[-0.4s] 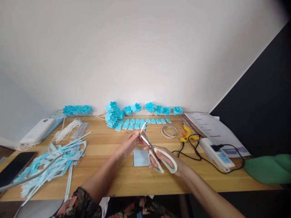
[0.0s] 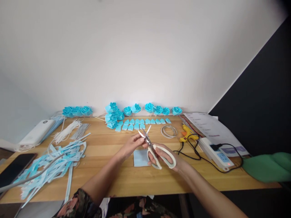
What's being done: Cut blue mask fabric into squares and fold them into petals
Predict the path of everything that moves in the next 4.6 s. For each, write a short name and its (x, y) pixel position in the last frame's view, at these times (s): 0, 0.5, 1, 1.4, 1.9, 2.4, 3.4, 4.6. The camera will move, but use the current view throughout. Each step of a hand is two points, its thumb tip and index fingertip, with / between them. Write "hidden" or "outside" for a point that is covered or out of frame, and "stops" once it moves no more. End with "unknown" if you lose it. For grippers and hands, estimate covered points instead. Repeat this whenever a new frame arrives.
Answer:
white-handled scissors: (154, 150) (158, 151) (157, 158) (157, 159) (157, 155) (157, 154) (157, 156) (157, 156)
left hand: (144, 139)/(148, 138) (145, 141)/(150, 141) (143, 137)/(143, 142) (140, 132)/(140, 140) (140, 135)/(144, 143) (143, 140)/(145, 147) (146, 139)/(146, 146) (143, 138)/(146, 144)
right hand: (156, 148)/(145, 149) (158, 147)/(147, 148) (159, 164)/(143, 157) (160, 164)/(146, 158) (159, 156)/(146, 152) (160, 152)/(146, 152) (154, 156)/(144, 155) (159, 158)/(146, 153)

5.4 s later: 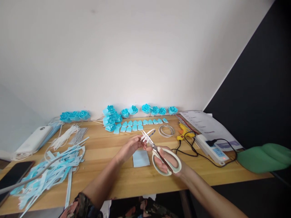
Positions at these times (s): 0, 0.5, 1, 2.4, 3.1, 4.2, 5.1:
white-handled scissors: (159, 153) (156, 154) (157, 160) (156, 155) (156, 154) (157, 155) (158, 159)
left hand: (140, 138)/(146, 140) (142, 138)/(141, 146) (138, 134)/(138, 144) (141, 141)/(145, 147) (138, 137)/(145, 146) (144, 142)/(148, 145) (139, 135)/(140, 143)
right hand: (160, 149)/(148, 152) (155, 154)/(145, 153) (160, 164)/(147, 160) (159, 156)/(144, 154) (160, 154)/(145, 153) (161, 150)/(148, 155) (163, 164)/(147, 157)

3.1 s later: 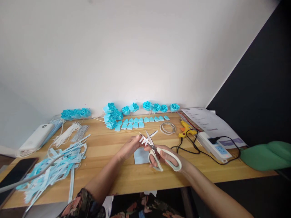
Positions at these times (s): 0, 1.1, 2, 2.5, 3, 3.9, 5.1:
white-handled scissors: (157, 152) (158, 152) (159, 157) (159, 156) (158, 154) (160, 155) (157, 160)
left hand: (139, 135)/(146, 143) (146, 139)/(149, 143) (140, 133)/(141, 141) (140, 134)/(146, 142) (141, 137)/(146, 143) (141, 137)/(145, 145) (145, 137)/(146, 143)
right hand: (161, 152)/(146, 151) (162, 148)/(149, 152) (164, 161)/(148, 155) (162, 158)/(148, 156) (161, 152)/(148, 153) (161, 150)/(147, 153) (148, 163)/(146, 155)

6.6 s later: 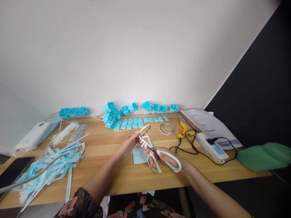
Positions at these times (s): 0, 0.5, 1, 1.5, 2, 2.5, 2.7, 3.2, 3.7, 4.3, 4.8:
white-handled scissors: (157, 153) (156, 153) (156, 151) (158, 152) (156, 151) (153, 151) (153, 151) (157, 152) (168, 154) (253, 158) (193, 155)
thin white tape roll: (144, 131) (145, 133) (147, 135) (146, 134) (146, 132) (145, 132) (144, 131) (144, 130) (147, 132) (166, 127) (165, 128)
left hand: (139, 131)/(141, 141) (141, 134)/(144, 143) (142, 137)/(146, 144) (141, 137)/(145, 142) (142, 139)/(146, 143) (139, 137)/(143, 142) (138, 135)/(142, 141) (138, 136)/(142, 142) (142, 136)/(143, 142) (167, 132)/(168, 128) (169, 163)/(163, 174)
right hand: (161, 154)/(146, 155) (159, 153)/(146, 155) (159, 150)/(144, 153) (159, 149)/(145, 153) (158, 148)/(145, 153) (158, 150)/(144, 154) (157, 149)/(143, 152) (157, 146)/(143, 149) (158, 151)/(146, 153) (225, 164)/(203, 151) (177, 150)/(166, 148)

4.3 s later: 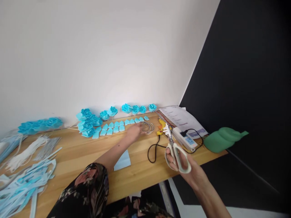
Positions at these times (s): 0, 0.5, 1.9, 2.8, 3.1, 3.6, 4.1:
white-handled scissors: (174, 149) (145, 152) (134, 152) (130, 153) stops
left hand: (147, 131)/(147, 128) (145, 162)/(141, 174) (124, 148)/(125, 156) (120, 146)/(122, 152) (120, 146)/(122, 152) (119, 146)/(122, 152) (116, 143)/(118, 148)
right hand: (188, 153)/(173, 144) (151, 148)/(144, 147) (146, 148)/(144, 146) (148, 131)/(148, 132) (147, 131)/(148, 132) (144, 133)/(145, 132) (129, 146)/(129, 145)

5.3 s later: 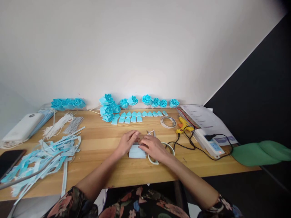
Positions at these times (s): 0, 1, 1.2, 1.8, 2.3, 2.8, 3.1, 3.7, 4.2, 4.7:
light blue mask fabric square: (137, 151) (142, 126) (138, 129) (132, 129) (133, 129) (134, 129) (134, 128) (138, 127) stops
left hand: (138, 132)/(141, 135) (140, 143)/(144, 136) (133, 128)/(136, 127) (134, 127)/(136, 132) (137, 131)/(136, 129) (138, 131)/(136, 126) (136, 131)/(135, 124) (138, 132)/(135, 122) (136, 130)/(135, 135) (136, 130)/(136, 137)
right hand: (140, 146)/(141, 146) (147, 124)/(146, 126) (141, 128)/(138, 126) (144, 132)/(138, 127) (142, 131)/(142, 132) (142, 130)/(142, 128) (141, 130)/(140, 123) (141, 131)/(139, 121) stops

